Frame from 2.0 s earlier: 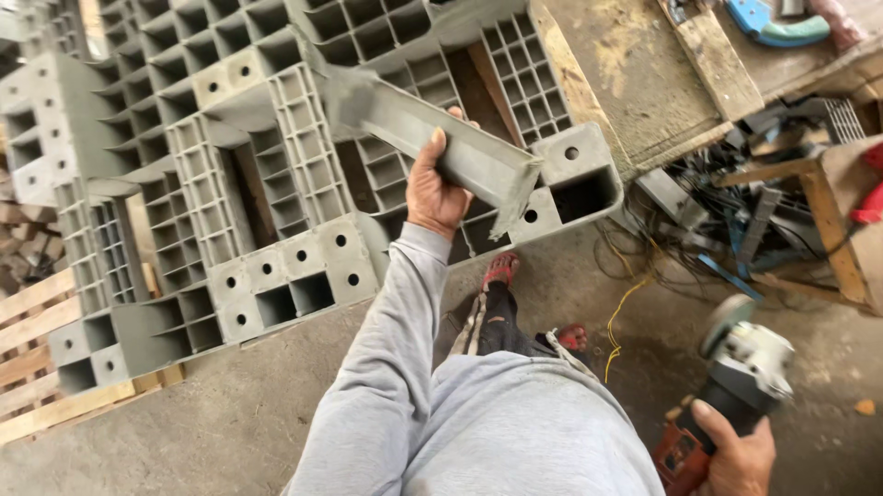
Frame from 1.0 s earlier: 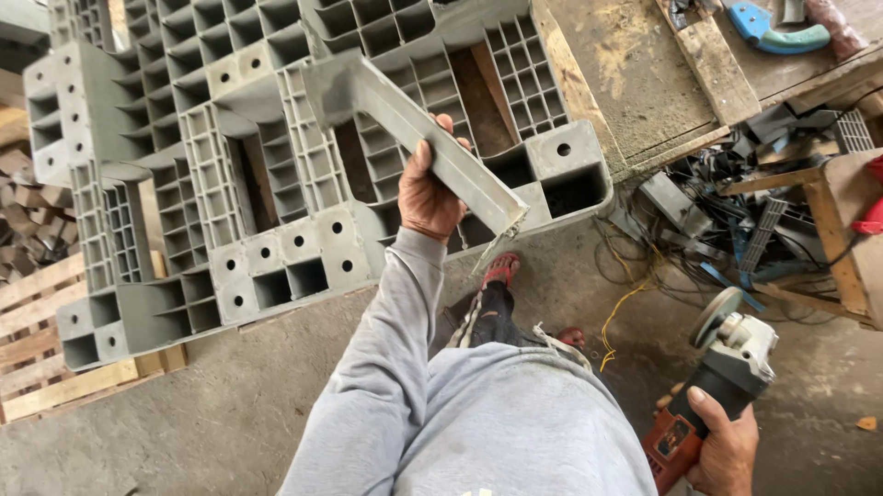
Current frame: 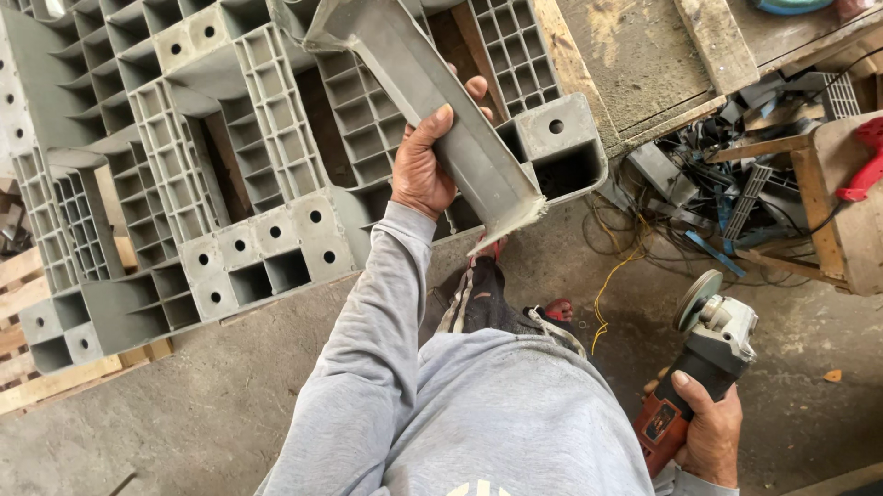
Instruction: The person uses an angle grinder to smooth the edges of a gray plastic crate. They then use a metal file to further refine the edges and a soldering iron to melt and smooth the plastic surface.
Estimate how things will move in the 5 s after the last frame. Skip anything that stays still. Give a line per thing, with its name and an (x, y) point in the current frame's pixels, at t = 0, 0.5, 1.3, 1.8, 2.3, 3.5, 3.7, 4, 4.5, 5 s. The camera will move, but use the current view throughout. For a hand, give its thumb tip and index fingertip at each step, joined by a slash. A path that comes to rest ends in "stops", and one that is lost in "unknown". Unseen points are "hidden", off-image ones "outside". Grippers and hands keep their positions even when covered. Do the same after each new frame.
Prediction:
gray U-shaped plastic pallet piece: (433, 107) (503, 74) (563, 129) (575, 137) (578, 143) (582, 155) (584, 158) (597, 165) (607, 177) (607, 179)
orange and black angle grinder: (700, 372) (649, 368) (620, 319) (605, 319) (607, 319) (605, 323) (610, 323) (607, 314) stops
left hand: (446, 115)/(451, 78) (537, 107)/(498, 44) (576, 192)/(567, 152) (584, 199)/(574, 163) (590, 207)/(581, 167) (584, 220)/(579, 183) (580, 227)/(580, 188) (581, 234)/(583, 193) (575, 249)/(587, 190) (576, 251)/(593, 190)
right hand: (679, 373)/(689, 361) (623, 373)/(648, 359) (582, 331)/(620, 303) (571, 334)/(617, 308) (572, 332)/(615, 310) (571, 334)/(618, 312) (575, 333)/(622, 311) (574, 332)/(621, 309) stops

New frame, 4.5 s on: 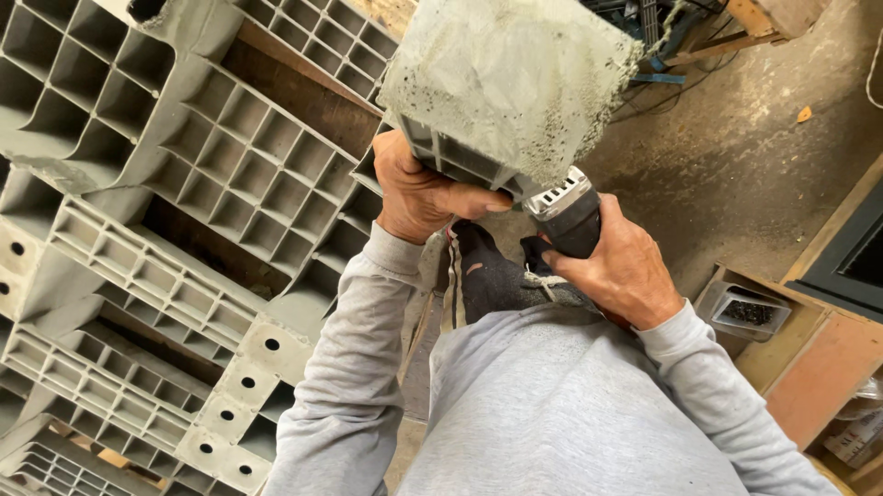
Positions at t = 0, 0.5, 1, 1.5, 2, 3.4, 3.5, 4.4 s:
gray U-shaped plastic pallet piece: (494, 103) (495, 107) (499, 102) (494, 107) (512, 109) (515, 134) (512, 129) (530, 129)
orange and black angle grinder: (571, 225) (573, 230) (579, 226) (594, 222) (588, 238) (596, 231) (608, 222) (618, 246)
left hand: (505, 208)/(483, 127) (507, 212)/(488, 125) (510, 216)/(491, 132) (512, 221)/(481, 127) (522, 223)/(502, 139) (529, 234)/(495, 151) (526, 238)/(498, 147) (539, 241)/(509, 141)
right hand: (552, 255)/(586, 204) (551, 254)/(588, 202) (556, 251)/(595, 205) (571, 256)/(611, 211) (572, 265)/(606, 208) (580, 258)/(614, 193) (586, 252)/(625, 191) (598, 275)/(634, 218)

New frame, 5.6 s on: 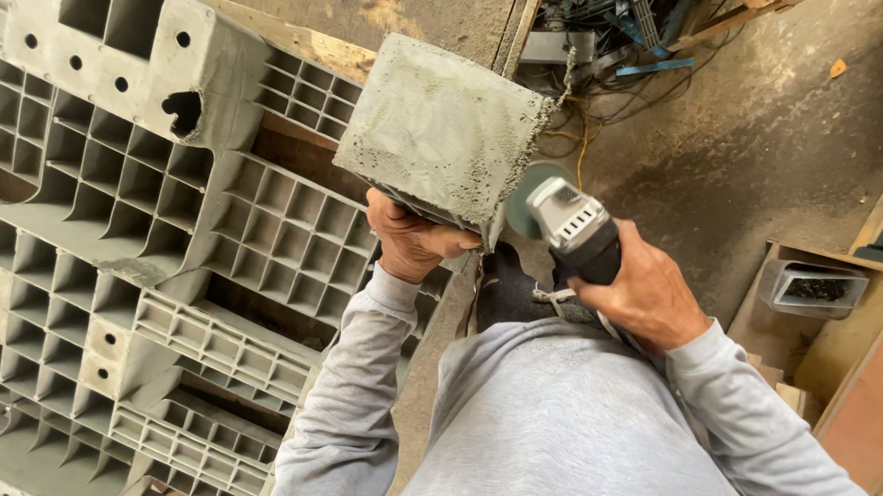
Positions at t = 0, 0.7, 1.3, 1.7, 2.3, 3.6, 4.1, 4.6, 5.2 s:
gray U-shaped plastic pallet piece: (441, 145) (460, 139) (478, 221) (461, 251) (386, 203) (444, 254) (452, 246) (450, 241) (456, 274)
orange and black angle grinder: (586, 248) (587, 255) (593, 246) (587, 247) (584, 259) (508, 306) (544, 295) (552, 293) (512, 317)
left hand: (479, 237)/(447, 163) (492, 231)/(464, 167) (476, 240)/(465, 184) (457, 261)/(451, 217) (318, 229)/(351, 185) (352, 243)/(399, 230) (360, 236)/(396, 222) (354, 237)/(412, 215) (366, 258)/(408, 240)
right hand: (573, 284)/(598, 230) (573, 290)/(599, 237) (573, 274)/(601, 222) (580, 281)/(606, 228) (569, 294)/(578, 238) (508, 319)/(497, 270) (539, 318)/(569, 289) (545, 325)/(578, 293) (513, 328)/(503, 283)

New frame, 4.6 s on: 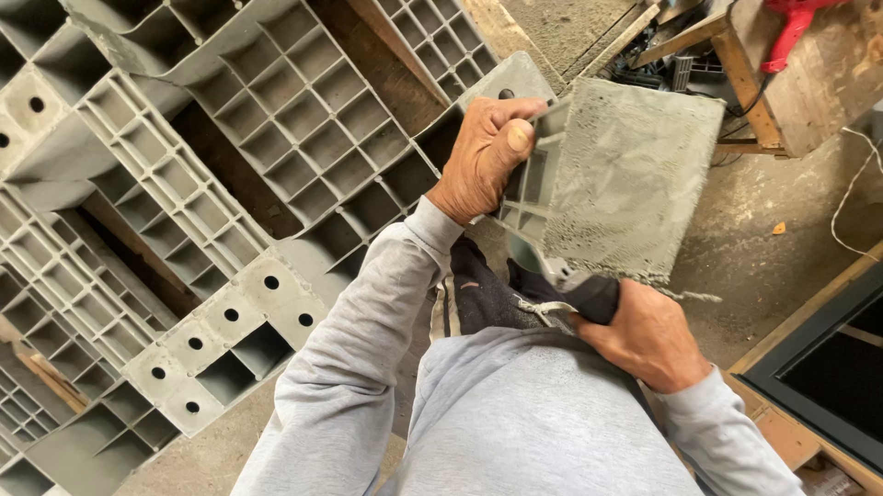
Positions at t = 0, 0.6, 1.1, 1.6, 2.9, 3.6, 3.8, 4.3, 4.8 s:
gray U-shaped plastic pallet piece: (596, 186) (603, 218) (625, 234) (601, 198) (600, 213) (364, 101) (337, 97) (354, 106) (356, 121)
orange and black angle grinder: (590, 295) (566, 300) (572, 299) (583, 293) (572, 299) (729, 275) (733, 260) (732, 251) (703, 271)
left hand: (522, 132)/(536, 152) (547, 154)/(531, 173) (579, 170)/(548, 173) (547, 139)/(561, 157) (552, 140)/(578, 156) (362, 59)/(379, 77) (332, 63)/(349, 68) (303, 82)/(324, 95) (469, 164)/(447, 124)
right hand: (576, 323)/(613, 303) (564, 311)/(568, 264) (586, 314)/(580, 276) (581, 323)/(575, 297) (577, 313)/(561, 268) (705, 287)/(716, 267) (721, 270)/(718, 258) (721, 259)/(723, 241) (693, 281)/(694, 262)

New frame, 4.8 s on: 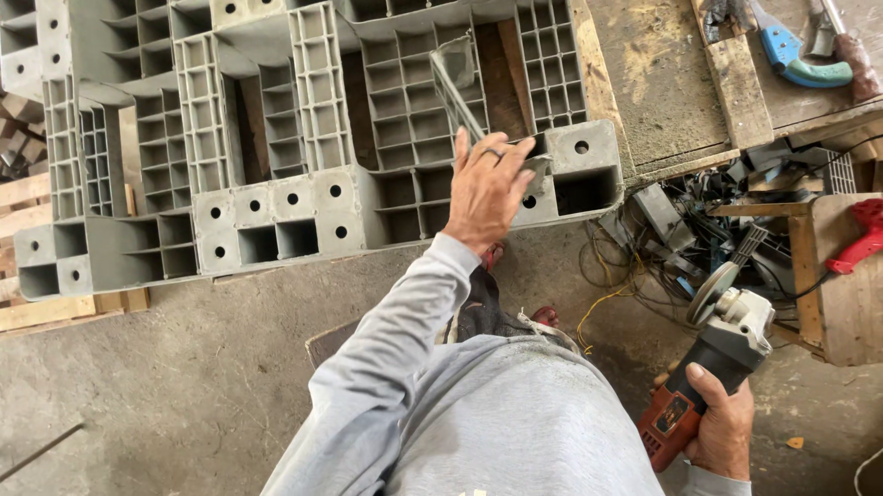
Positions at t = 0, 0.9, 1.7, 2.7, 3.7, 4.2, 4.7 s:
gray U-shaped plastic pallet piece: (469, 113) (495, 162) (495, 162) (495, 162) (495, 162) (495, 162) hidden
orange and black angle grinder: (709, 366) (694, 348) (699, 340) (808, 247) outside outside outside
left hand: (534, 175)/(531, 137) (445, 64)/(451, 73) (483, 58)/(480, 65) outside (864, 276)/outside outside/(870, 405) outside
right hand: (695, 368)/(704, 358) (675, 359)/(687, 348) (670, 345)/(686, 335) (812, 235)/(798, 234) outside outside/(864, 394) outside

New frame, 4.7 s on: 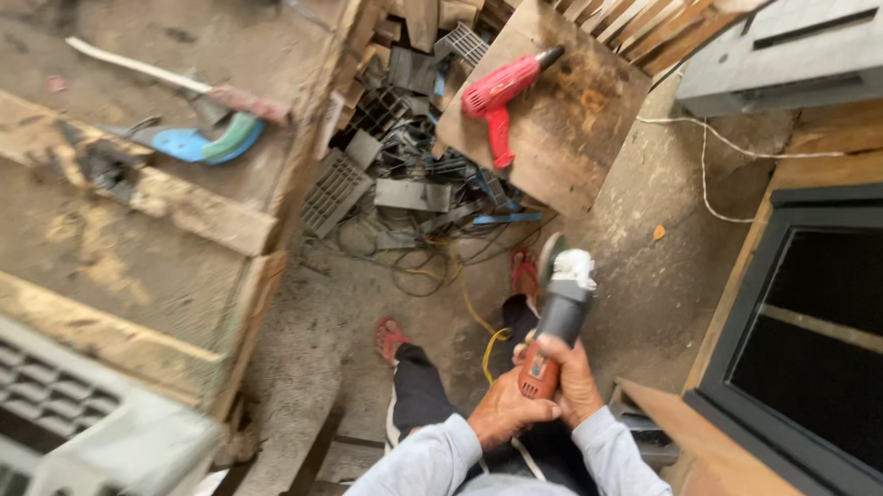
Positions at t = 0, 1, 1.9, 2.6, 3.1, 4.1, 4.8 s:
orange and black angle grinder: (559, 320) (558, 131) (555, 120) (561, 133) (622, 138) hidden hidden
left hand: (552, 402)/(550, 380) (581, 135)/(561, 154) (579, 121)/(553, 126) (584, 138)/(545, 143) (626, 189)/(607, 178) outside outside
right hand: (545, 332)/(540, 321) (550, 153)/(563, 140) (528, 142)/(545, 137) (537, 158)/(553, 153) (600, 149)/(632, 150) outside outside

